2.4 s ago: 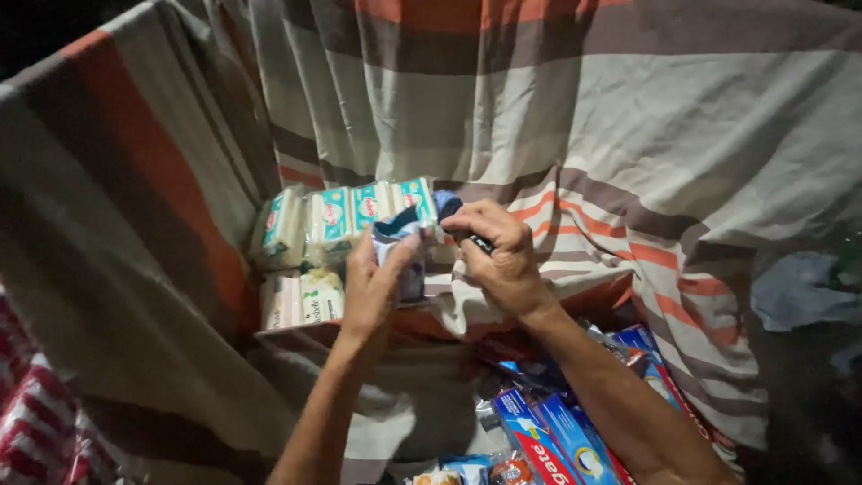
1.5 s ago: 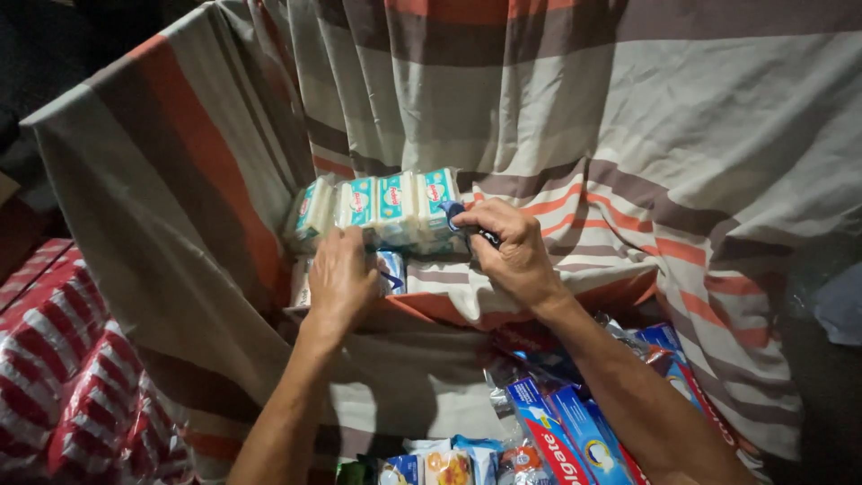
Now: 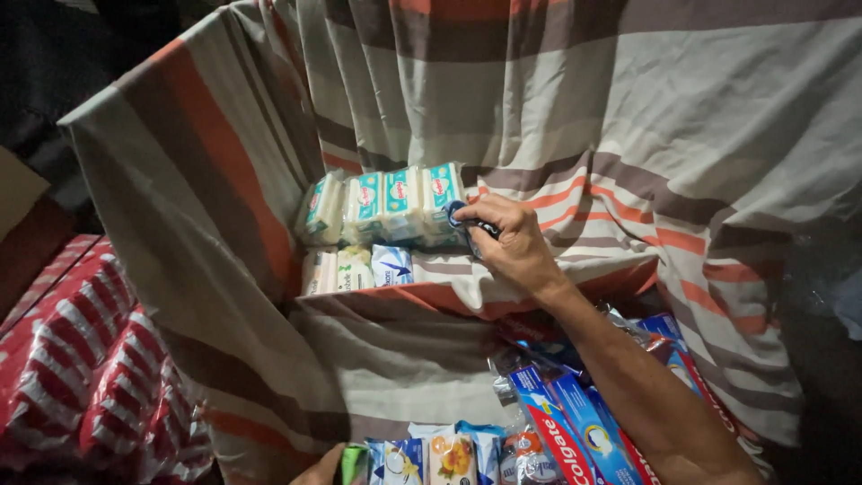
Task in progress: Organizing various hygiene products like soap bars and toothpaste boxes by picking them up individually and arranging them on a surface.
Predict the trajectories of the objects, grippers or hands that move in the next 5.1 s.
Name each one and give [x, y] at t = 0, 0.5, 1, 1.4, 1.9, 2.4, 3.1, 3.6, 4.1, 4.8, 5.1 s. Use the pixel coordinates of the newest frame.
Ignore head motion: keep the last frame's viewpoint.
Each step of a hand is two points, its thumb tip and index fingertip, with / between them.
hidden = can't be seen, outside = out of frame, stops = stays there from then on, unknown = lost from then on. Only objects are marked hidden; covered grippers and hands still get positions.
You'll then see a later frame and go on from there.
blue cleaning cloth: [461, 216] [461, 214] [470, 210] [413, 217] [415, 216] [419, 208] [422, 201] [449, 196] [456, 194] [437, 202] [436, 195]
green Rexona soap bar: [353, 466] [341, 452] [398, 251] [407, 248] [395, 245] [398, 243] [416, 241] [431, 236] [435, 232] [433, 236] [431, 238]
left hand: [373, 471]/[363, 443] [347, 450]/[338, 433] [403, 232]/[412, 227] [411, 204]/[428, 210] [393, 193]/[430, 199] [394, 198]/[430, 203] [450, 255]/[446, 214] [455, 260]/[454, 212] [455, 259]/[455, 209] [455, 258]/[454, 239] [438, 210]/[457, 218]
right hand: [470, 226]/[453, 218] [473, 227]/[454, 215] [479, 212]/[467, 195] [429, 242]/[415, 229] [432, 245]/[404, 234] [436, 247]/[408, 227] [449, 223]/[423, 216] [476, 221]/[446, 211] [489, 214]/[455, 200] [470, 231]/[431, 218] [469, 234]/[432, 212]

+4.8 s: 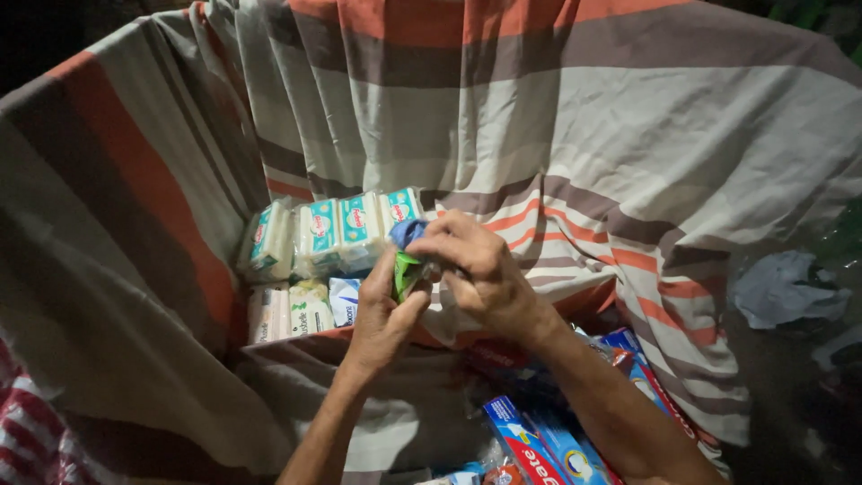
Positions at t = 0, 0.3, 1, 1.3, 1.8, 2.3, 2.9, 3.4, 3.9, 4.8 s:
blue cleaning cloth: [408, 234] [407, 227] [394, 285] [403, 262] [397, 285] [411, 233] [422, 232] [399, 249] [409, 241] [416, 270]
green Rexona soap bar: [409, 272] [407, 274] [393, 267] [404, 289] [401, 263] [406, 281] [413, 270] [417, 286] [404, 285] [399, 283]
left hand: [425, 290]/[423, 270] [405, 240]/[424, 247] [370, 231]/[390, 215] [391, 233]/[406, 235] [386, 230]/[391, 246] [398, 242]/[410, 233] [427, 286]/[431, 247] [437, 301]/[442, 291] [414, 272]/[420, 251] [383, 233]/[421, 225]
right hand: [443, 263]/[403, 251] [441, 265]/[403, 245] [414, 323]/[385, 313] [421, 307]/[393, 291] [414, 330]/[399, 317] [430, 263]/[407, 244] [446, 248]/[422, 241] [425, 268]/[402, 273] [423, 284]/[401, 266] [435, 260]/[422, 249]

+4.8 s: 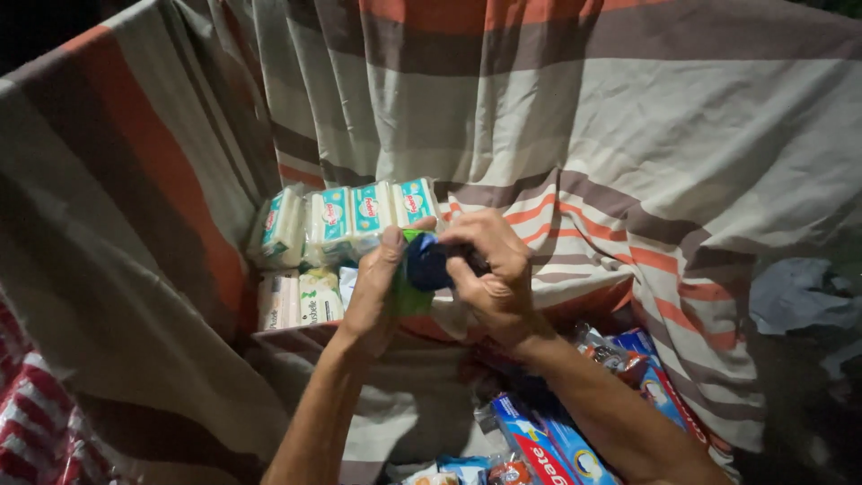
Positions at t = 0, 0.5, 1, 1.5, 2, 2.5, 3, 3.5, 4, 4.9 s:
blue cleaning cloth: [428, 261] [408, 247] [422, 257] [413, 273] [411, 275] [424, 252] [419, 244] [416, 257] [439, 238] [420, 257]
green Rexona soap bar: [411, 273] [402, 270] [390, 257] [373, 251] [378, 251] [403, 266] [405, 275] [404, 279] [410, 273] [399, 265]
left hand: [396, 222]/[434, 216] [374, 223]/[415, 209] [354, 219]/[395, 209] [330, 230]/[371, 225] [337, 227]/[375, 216] [386, 234]/[404, 211] [402, 230]/[392, 197] [388, 235]/[408, 209] [382, 231]/[406, 209] [407, 241]/[408, 238]
right hand: [448, 251]/[436, 240] [428, 267]/[409, 251] [429, 271]/[416, 259] [419, 278]/[415, 286] [418, 284]/[412, 284] [439, 259]/[429, 250] [435, 266]/[424, 247] [424, 279]/[410, 259] [460, 255]/[440, 229] [430, 271]/[413, 261]

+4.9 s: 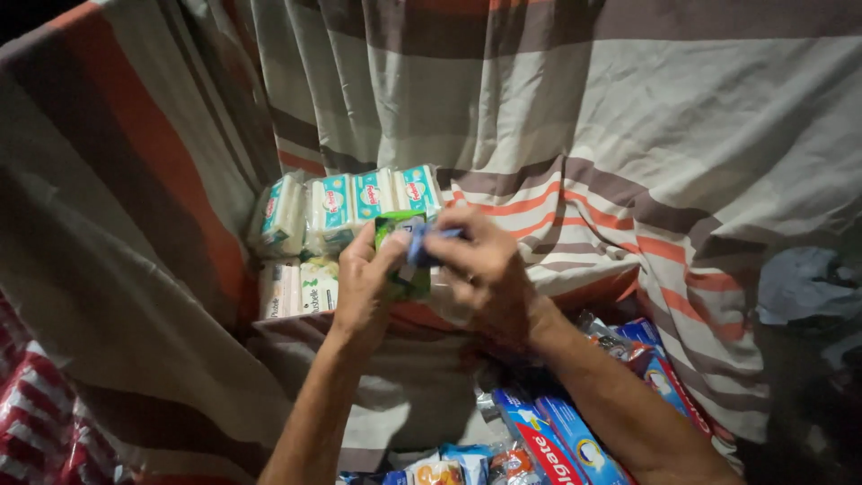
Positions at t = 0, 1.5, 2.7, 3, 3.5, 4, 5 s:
blue cleaning cloth: [423, 245] [400, 269] [414, 262] [389, 288] [385, 289] [413, 258] [448, 217]
green Rexona soap bar: [401, 253] [402, 247] [377, 245] [382, 248] [382, 247] [406, 259] [416, 264]
left hand: [409, 229]/[410, 226] [364, 213]/[416, 200] [336, 211]/[370, 213] [347, 212]/[375, 207] [343, 216]/[378, 190] [393, 221]/[414, 194] [407, 227]/[411, 208]
right hand: [433, 259]/[416, 249] [394, 307]/[397, 276] [423, 261]/[421, 266] [386, 298]/[392, 296] [389, 312]/[379, 292] [426, 268]/[412, 259] [468, 236]/[444, 215]

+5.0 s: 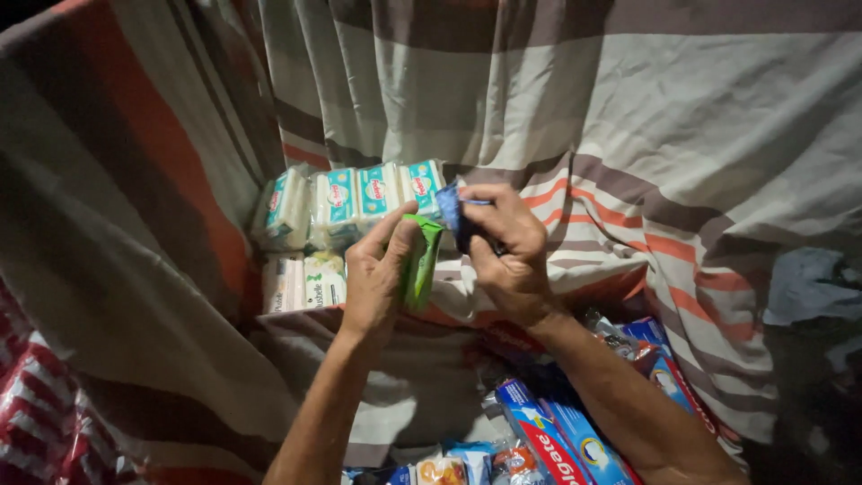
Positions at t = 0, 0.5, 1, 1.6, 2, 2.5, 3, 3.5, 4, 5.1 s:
blue cleaning cloth: [454, 213] [409, 263] [439, 228] [457, 211] [414, 232] [408, 249] [405, 275] [421, 259] [403, 273] [420, 232]
green Rexona soap bar: [420, 260] [408, 240] [416, 252] [432, 251] [428, 270] [403, 241] [412, 241] [392, 240] [385, 234] [407, 250]
left hand: [412, 222]/[416, 203] [394, 211]/[407, 201] [428, 247]/[403, 201] [445, 251]/[431, 217] [429, 241]/[434, 221] [386, 218]/[402, 188] [393, 214]/[399, 189] [384, 213]/[385, 200] [367, 210]/[378, 216] [384, 228]/[380, 194]
right hand: [474, 232]/[449, 211] [429, 291]/[405, 259] [452, 239]/[436, 216] [477, 221]/[452, 203] [418, 263]/[408, 237] [427, 266]/[407, 255] [395, 310]/[395, 285] [429, 283]/[411, 258] [402, 292]/[400, 280] [432, 252]/[416, 224]

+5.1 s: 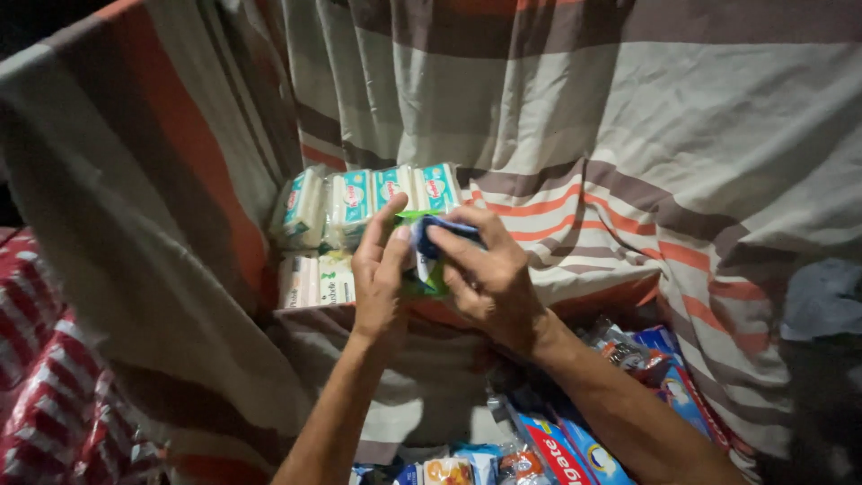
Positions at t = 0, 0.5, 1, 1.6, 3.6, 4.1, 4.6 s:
blue cleaning cloth: [435, 236] [459, 246] [447, 236] [439, 243] [431, 243] [443, 229] [429, 248]
green Rexona soap bar: [422, 253] [414, 252] [412, 248] [307, 263] [300, 275] stops
dark blue and white soap bar with yellow flower: [399, 476] [399, 476] [399, 476] [399, 476] [397, 484] [387, 321] [433, 227]
left hand: [399, 232]/[396, 198] [415, 231]/[375, 190] [435, 242]/[377, 200] [325, 261]/[282, 244] outside/[388, 463] [361, 282]/[394, 282] [411, 196]/[440, 206]
right hand: [445, 256]/[431, 228] [431, 253]/[434, 245] [442, 240]/[427, 241] [442, 246]/[424, 250] [438, 250]/[419, 239] [450, 235]/[436, 230] [442, 277]/[414, 243]

